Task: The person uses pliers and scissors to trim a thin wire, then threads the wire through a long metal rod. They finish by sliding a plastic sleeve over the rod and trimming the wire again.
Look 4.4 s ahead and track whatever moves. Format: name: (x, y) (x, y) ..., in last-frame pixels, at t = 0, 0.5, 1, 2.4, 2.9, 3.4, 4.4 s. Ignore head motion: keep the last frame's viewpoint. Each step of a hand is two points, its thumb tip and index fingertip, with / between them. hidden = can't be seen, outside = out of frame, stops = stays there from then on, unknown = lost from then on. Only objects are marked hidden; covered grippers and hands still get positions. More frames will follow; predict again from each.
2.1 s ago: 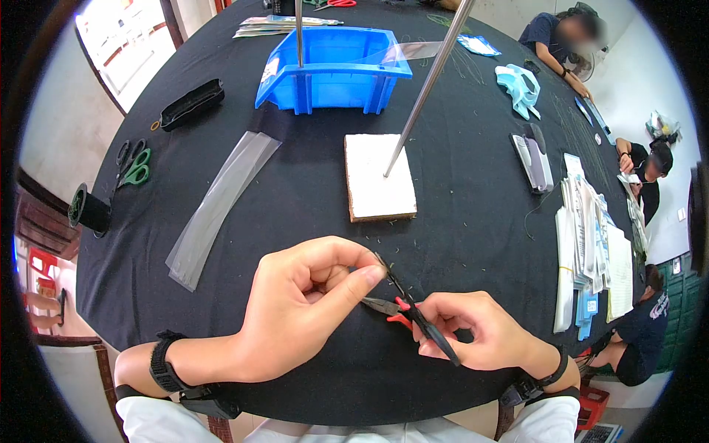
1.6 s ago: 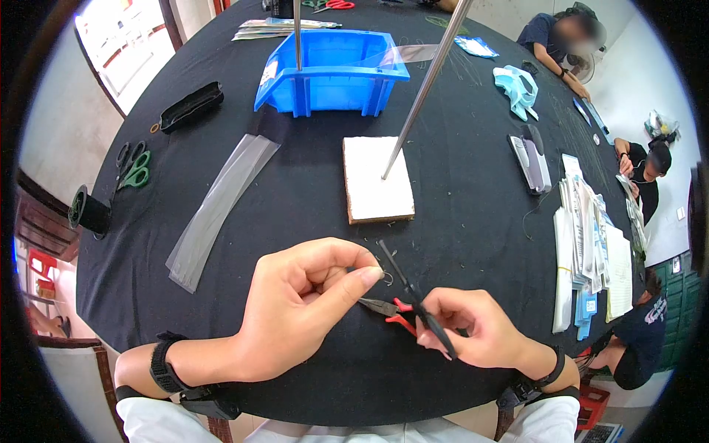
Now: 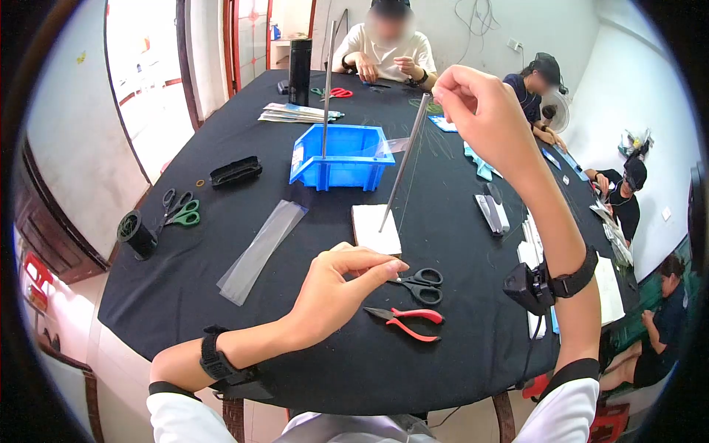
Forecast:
thin green line with hook: (411, 183) (410, 194) (402, 219) (434, 211) (425, 205) (431, 195) (434, 199)
left hand: (394, 269)/(398, 267) (396, 274)/(404, 280) (391, 272)/(398, 280) (408, 247)/(414, 250) (403, 234)/(411, 239) (414, 246)/(425, 244) (411, 243)/(423, 240)
right hand: (438, 91)/(441, 98) (445, 122)/(445, 143) (374, 304)/(378, 320) (447, 118)/(431, 127) (447, 115)/(435, 132) (436, 96)/(430, 119) (434, 99)/(433, 127)

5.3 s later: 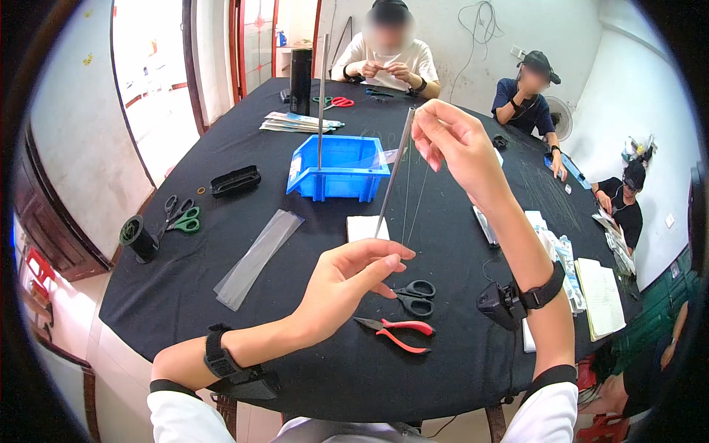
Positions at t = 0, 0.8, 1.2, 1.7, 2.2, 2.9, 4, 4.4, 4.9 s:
thin green line with hook: (417, 210) (419, 212) (410, 207) (412, 182) (410, 185) (398, 176) (405, 173) (405, 175) (399, 176)
left hand: (393, 259)/(407, 255) (393, 258)/(410, 254) (381, 240)/(379, 221) (410, 217)/(401, 217) (409, 223)/(412, 227) (399, 215)/(399, 218) (376, 219)/(380, 216) (422, 114)/(417, 96) (310, 222)/(287, 217)
right hand: (420, 112)/(416, 136) (421, 107)/(422, 137) (425, 138)/(421, 169) (420, 216)/(416, 231) (434, 128)/(422, 135) (422, 114)/(417, 120) (414, 208)/(414, 214) (404, 213)/(407, 224) (398, 207)/(391, 220)

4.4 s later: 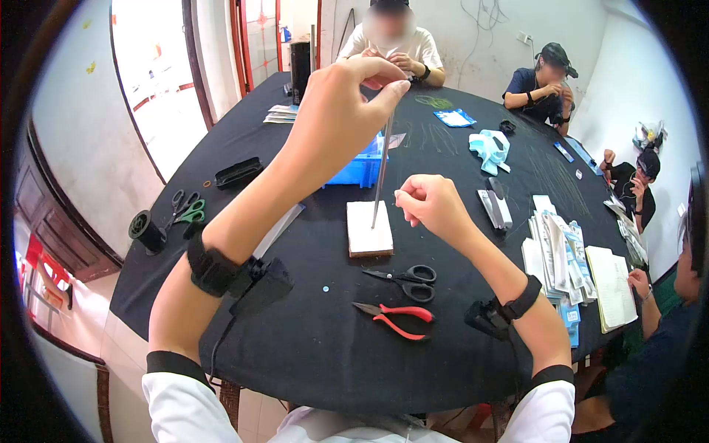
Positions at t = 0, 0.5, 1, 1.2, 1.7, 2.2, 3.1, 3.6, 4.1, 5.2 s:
thin green line with hook: (393, 155) (392, 158) (392, 158) (391, 157) (389, 155) (388, 154) (387, 152) (388, 151) (387, 151) (386, 167)
clear plastic sleeve: (395, 141) (395, 141) (395, 141) (391, 142) (332, 169) (354, 164) (366, 48) (366, 57) (355, 60) (398, 122)
left hand: (401, 91)/(397, 74) (304, 205)/(282, 202) (332, 193)/(319, 173) (382, 160)/(370, 151) (336, 136)/(340, 144) (366, 192)/(363, 209) (395, 64)/(382, 78) (388, 65)/(377, 85) (379, 67)/(368, 88) (400, 153)/(398, 156)
right hand: (398, 195)/(402, 206) (393, 189)/(386, 202) (391, 190)/(383, 205) (390, 193)/(380, 207) (388, 202)/(372, 206) (382, 205)/(369, 210) (392, 199)/(380, 209) (391, 199)/(380, 211) (390, 199)/(379, 211) (387, 190)/(380, 207)

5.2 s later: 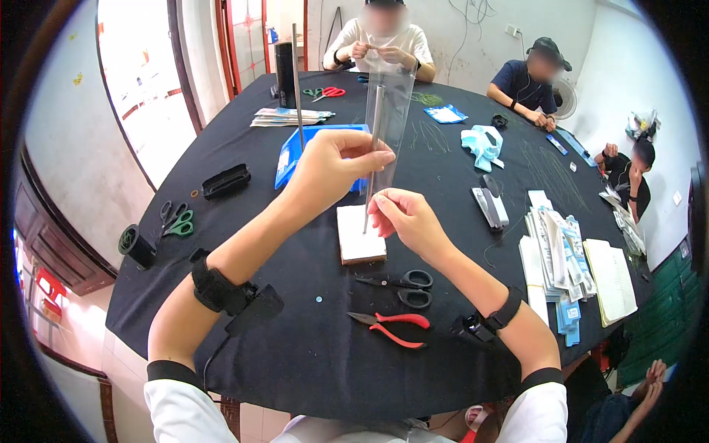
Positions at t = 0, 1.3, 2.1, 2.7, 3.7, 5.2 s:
thin green line with hook: (376, 172) (375, 150) hidden hidden hidden hidden
clear plastic sleeve: (387, 124) (384, 128) (381, 147) (382, 149) (379, 148) (402, 112)
left hand: (389, 158)/(388, 160) (381, 177)/(377, 177) (379, 199)/(375, 199) (380, 203)/(377, 201) (374, 219)/(366, 199) (450, 215)/(456, 215)
right hand: (378, 196)/(371, 214) (377, 206)/(373, 224) (422, 170)/(416, 180) (390, 89)/(389, 85) (389, 86)/(392, 80) (459, 169)/(419, 187)

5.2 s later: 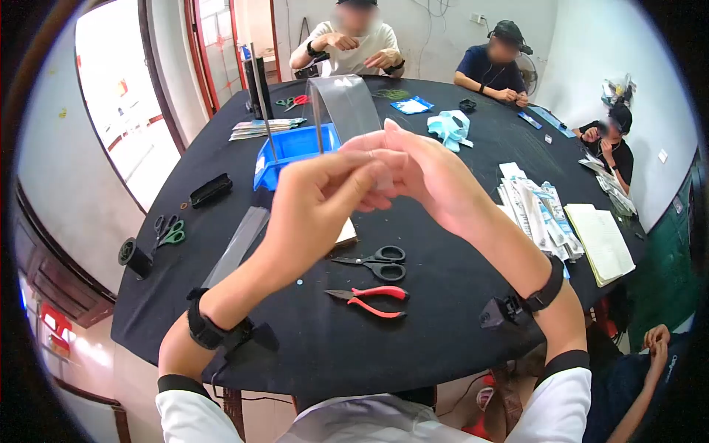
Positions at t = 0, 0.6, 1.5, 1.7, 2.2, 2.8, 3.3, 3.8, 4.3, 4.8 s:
clear plastic sleeve: (348, 102) (246, 55) (236, 248) (237, 251) (241, 245) stops
metal rod stand with white block base: (346, 230) (336, 217) (338, 224) stops
thin green line: (442, 208) (442, 208) (442, 208) (442, 208) (442, 208) (442, 208) (448, 212) (444, 218) (371, 234) (339, 248)
left hand: (376, 169)/(388, 172) (146, 50)/(205, 54) (211, 282)/(207, 270) (212, 289)/(205, 279) (231, 282)/(218, 270) (283, 288)/(275, 283) (319, 285)/(315, 282) (310, 290)/(307, 286) (343, 284)/(353, 225) (345, 268)/(346, 265)
right hand: (382, 132)/(351, 153) (312, 152)/(319, 163) (315, 163)/(324, 171) (309, 168)/(323, 171) (463, 145)/(464, 153) (485, 207)/(483, 199) (469, 217)/(469, 214) (467, 231)/(468, 229) (399, 256)/(399, 254) (361, 262)/(357, 262)

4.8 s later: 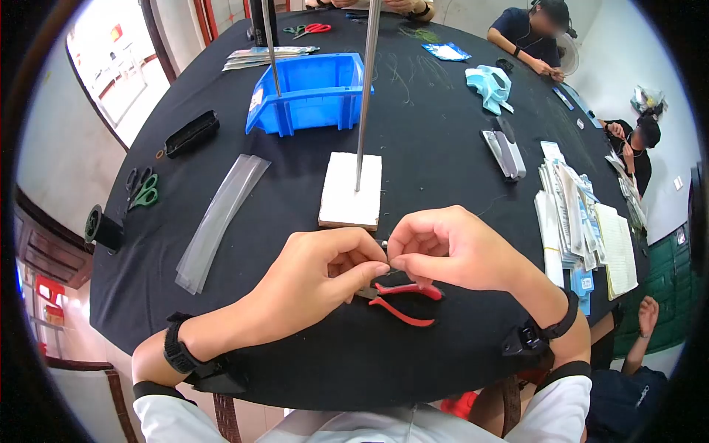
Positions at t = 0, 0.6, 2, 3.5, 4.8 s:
thin green line: (391, 269) (386, 250) (362, 225) (374, 302) (309, 241)
left hand: (378, 271)/(378, 262) (376, 265)/(377, 264) (301, 218)/(306, 192) (381, 292)/(390, 272) (369, 321)/(369, 310)
right hand: (402, 264)/(395, 261) (402, 264)/(398, 264) (414, 258)/(421, 247) (402, 281)/(389, 289) (395, 325)/(399, 317)

